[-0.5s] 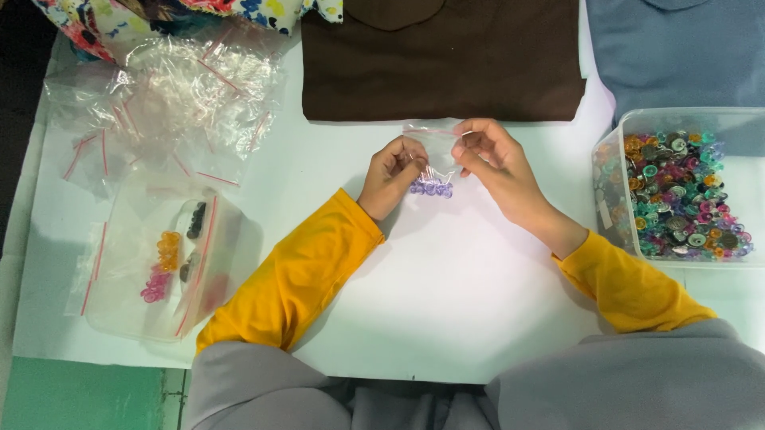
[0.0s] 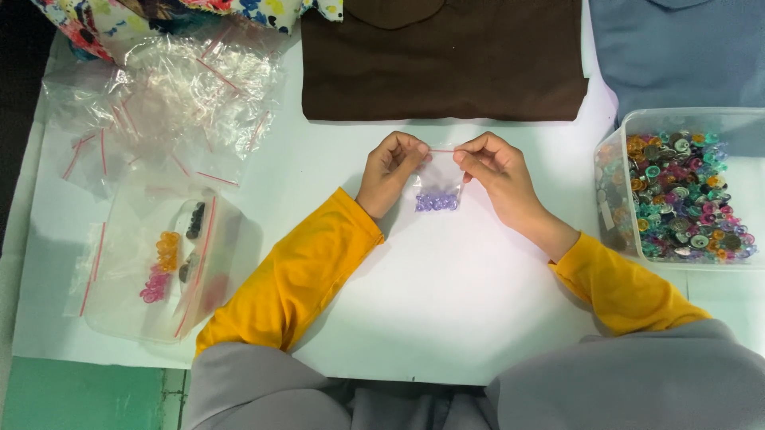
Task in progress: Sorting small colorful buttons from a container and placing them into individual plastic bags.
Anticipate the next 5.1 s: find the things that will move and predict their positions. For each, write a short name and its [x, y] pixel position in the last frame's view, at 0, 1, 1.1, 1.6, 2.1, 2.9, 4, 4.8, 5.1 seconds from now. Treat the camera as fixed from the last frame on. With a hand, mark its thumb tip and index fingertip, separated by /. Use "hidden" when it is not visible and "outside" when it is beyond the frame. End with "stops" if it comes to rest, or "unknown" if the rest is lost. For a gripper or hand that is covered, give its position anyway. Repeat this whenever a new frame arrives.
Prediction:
small zip bag of purple buttons: [439, 179] [441, 186] [442, 187] [441, 193] [442, 193] [435, 183] [370, 215] [84, 240] [115, 234]
left hand: [424, 148]/[424, 150] [442, 162]/[437, 156] [439, 160]/[437, 158] [440, 161]/[440, 162] [439, 163]/[440, 165] [428, 149]/[423, 160] [371, 204]/[365, 196] [89, 249]/[73, 247] [109, 239]/[92, 237]
right hand: [459, 155]/[458, 154] [456, 162]/[457, 158] [454, 164]/[455, 158] [445, 169]/[447, 161] [445, 170]/[446, 163] [454, 160]/[456, 160] [381, 206]/[376, 196] [79, 220]/[65, 226] [107, 205]/[95, 210]

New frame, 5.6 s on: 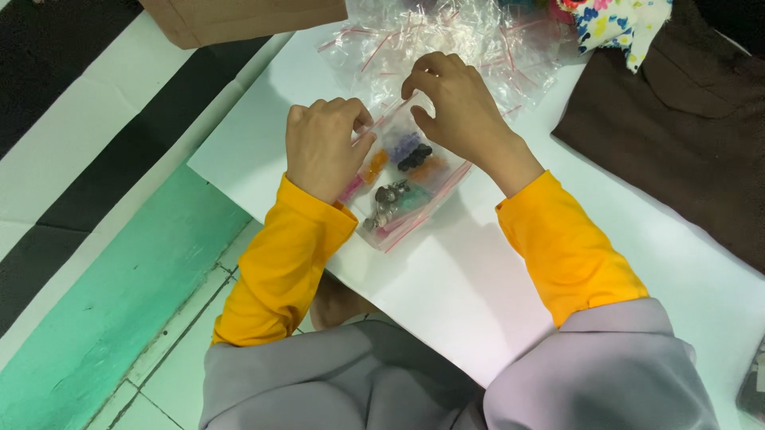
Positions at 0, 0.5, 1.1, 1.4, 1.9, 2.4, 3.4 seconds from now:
left hand: [367, 132]/[363, 129] [383, 138]/[365, 132] [386, 131]/[382, 106] [384, 124]/[380, 109] [386, 126]/[375, 120] [390, 126]/[370, 128] [511, 221]/[509, 199]
right hand: [420, 109]/[408, 96] [418, 101]/[410, 100] [419, 158]/[420, 163] [409, 163]/[407, 163] [416, 171]/[408, 159] [411, 169]/[399, 162] [543, 233]/[545, 199]

